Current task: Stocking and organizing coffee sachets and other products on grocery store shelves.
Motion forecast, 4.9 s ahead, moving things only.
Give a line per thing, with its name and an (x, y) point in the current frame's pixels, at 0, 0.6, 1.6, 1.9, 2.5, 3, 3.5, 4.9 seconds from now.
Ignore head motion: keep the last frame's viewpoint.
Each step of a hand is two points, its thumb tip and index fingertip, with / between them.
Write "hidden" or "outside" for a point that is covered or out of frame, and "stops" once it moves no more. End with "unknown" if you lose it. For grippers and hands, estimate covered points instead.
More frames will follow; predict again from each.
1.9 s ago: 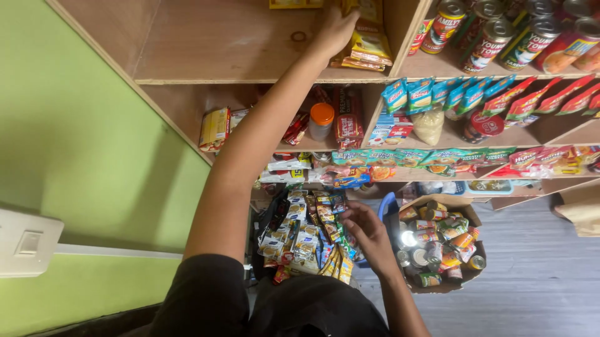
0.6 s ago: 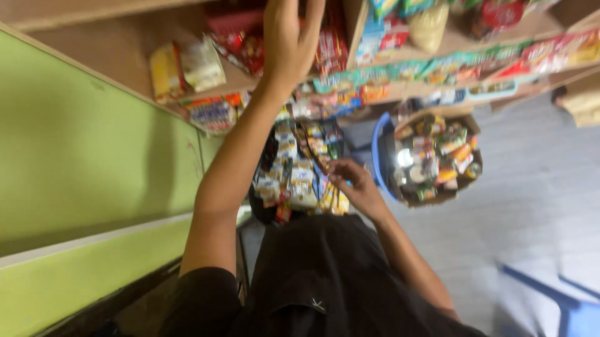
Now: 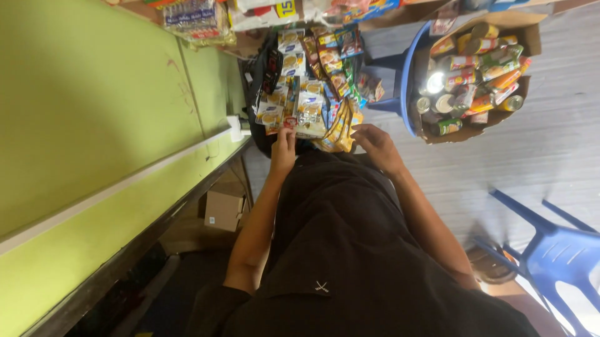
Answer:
cream Kopiko coffee sachet strip: (310, 130) (310, 130) (309, 130) (303, 134) (293, 124) (279, 148) (293, 133) (275, 101)
left hand: (293, 132)/(292, 131) (297, 142)/(294, 142) (302, 131)/(301, 135) (302, 129)/(297, 133) (282, 135)/(282, 132) (268, 168)/(266, 161) (287, 153)/(284, 143) (259, 140)/(267, 100)
right hand: (357, 139)/(353, 130) (354, 140)/(354, 135) (345, 145)/(345, 140) (335, 141)/(353, 122) (325, 145)/(338, 122) (331, 139)/(342, 127) (329, 118)/(315, 127) (337, 101)/(376, 45)

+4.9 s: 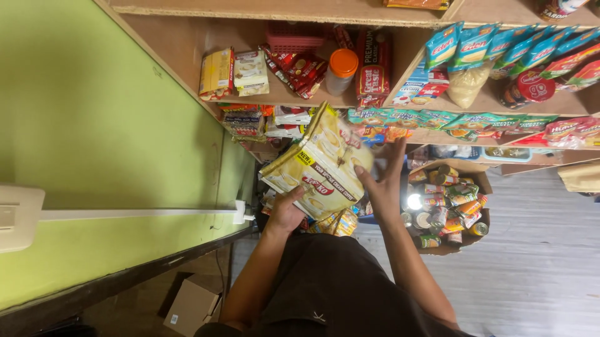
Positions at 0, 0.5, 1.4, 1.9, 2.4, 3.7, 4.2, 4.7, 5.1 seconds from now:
cream Kopiko coffee sachet strip: (317, 164) (317, 181) (317, 152) (268, 42) outside outside outside hidden hidden
left hand: (301, 188)/(308, 166) (293, 179)/(295, 155) (308, 182)/(270, 111) (266, 80)/(201, 28) outside outside outside unknown
right hand: (360, 169)/(386, 141) (373, 190)/(336, 171) (335, 182)/(347, 142) (335, 154)/(359, 106) (339, 160)/(348, 125) (332, 160)/(333, 132) (336, 165)/(338, 138) (342, 173)/(345, 150) (361, 190)/(365, 173)

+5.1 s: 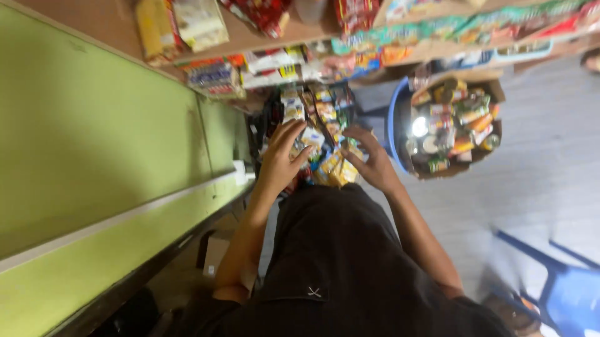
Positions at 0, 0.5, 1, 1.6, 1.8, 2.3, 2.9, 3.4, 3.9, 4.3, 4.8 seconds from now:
Great Taste White coffee sachet strip: hidden (299, 157) (299, 157) (299, 157) (292, 153) (291, 151) (293, 150) (293, 161) (303, 165) (316, 181) (339, 182)
left hand: (313, 149)/(305, 124) (315, 188)/(308, 176) (310, 176)/(306, 174) (301, 153)/(301, 156) (296, 153)/(300, 155) (296, 146)/(297, 149) (289, 156)/(291, 157) (280, 165)/(282, 165) (302, 170)/(284, 168) (314, 170)/(301, 156) (336, 175)/(328, 158)
right hand: (344, 155)/(346, 135) (357, 171)/(356, 159) (358, 171)/(356, 162) (365, 176)/(363, 169) (366, 178)/(365, 171) (364, 181)/(363, 174) (358, 182)/(355, 173) (350, 187)/(347, 180) (346, 181)/(343, 174) (333, 176)/(329, 173) (350, 153)/(329, 156)

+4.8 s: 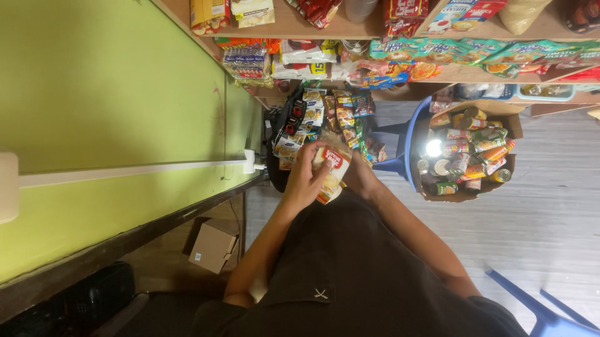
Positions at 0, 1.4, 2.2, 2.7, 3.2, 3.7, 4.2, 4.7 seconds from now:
Great Taste White coffee sachet strip: (330, 168) (325, 148) (340, 151) (332, 140) (315, 132) (284, 113) (322, 137) (298, 114)
left hand: (328, 159)/(323, 142) (303, 127)/(309, 116) (339, 158)/(336, 124) (334, 143)/(333, 129) (330, 143)/(321, 125) (262, 81)/(245, 64) (318, 113)/(311, 98) (271, 99)/(279, 83)
right hand: (346, 147)/(325, 148) (340, 165)/(337, 156) (359, 146)/(355, 142) (340, 140)/(359, 117) (334, 140)/(342, 113) (334, 175)/(332, 166) (347, 160)/(343, 151) (352, 147)/(351, 144)

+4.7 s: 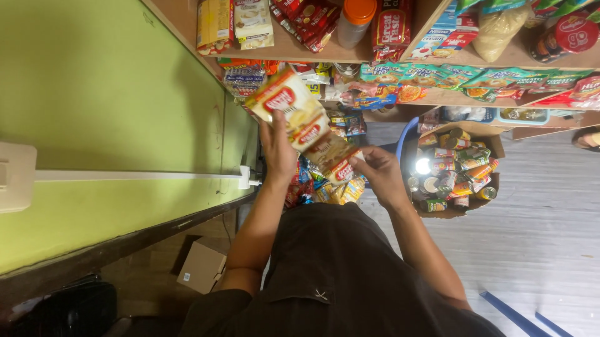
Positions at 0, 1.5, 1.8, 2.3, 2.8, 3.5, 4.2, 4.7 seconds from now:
Great Taste White coffee sachet strip: (305, 126) (342, 132) (316, 129) (287, 124) (322, 134) (299, 138) (311, 144) (300, 130)
left hand: (278, 113)/(284, 99) (340, 151)/(335, 117) (318, 125)/(312, 105) (262, 98)/(250, 83) (314, 128)/(310, 110) (284, 129)/(307, 109) (274, 127)/(303, 115) (286, 127)/(301, 103)
right hand: (352, 160)/(350, 156) (346, 115)/(351, 105) (344, 143)/(354, 117) (339, 184)/(340, 164) (353, 162)/(345, 150) (321, 192)/(332, 144) (343, 174)/(328, 161) (345, 178)/(367, 136)

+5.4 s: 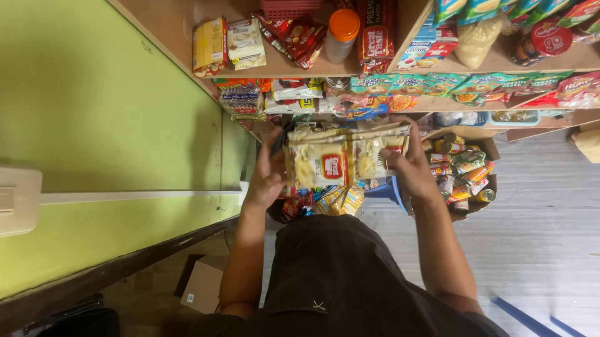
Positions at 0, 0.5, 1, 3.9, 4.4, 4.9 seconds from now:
Great Taste White coffee sachet strip: (345, 155) (351, 178) (329, 162) hidden hidden hidden
left hand: (275, 176)/(274, 137) (322, 214)/(338, 181) (328, 167)/(327, 149) unknown
right hand: (382, 154)/(391, 121) (367, 171)/(351, 142) (370, 133)/(373, 107) (352, 180)/(346, 170) (360, 187)/(362, 195) (362, 185)/(361, 186)

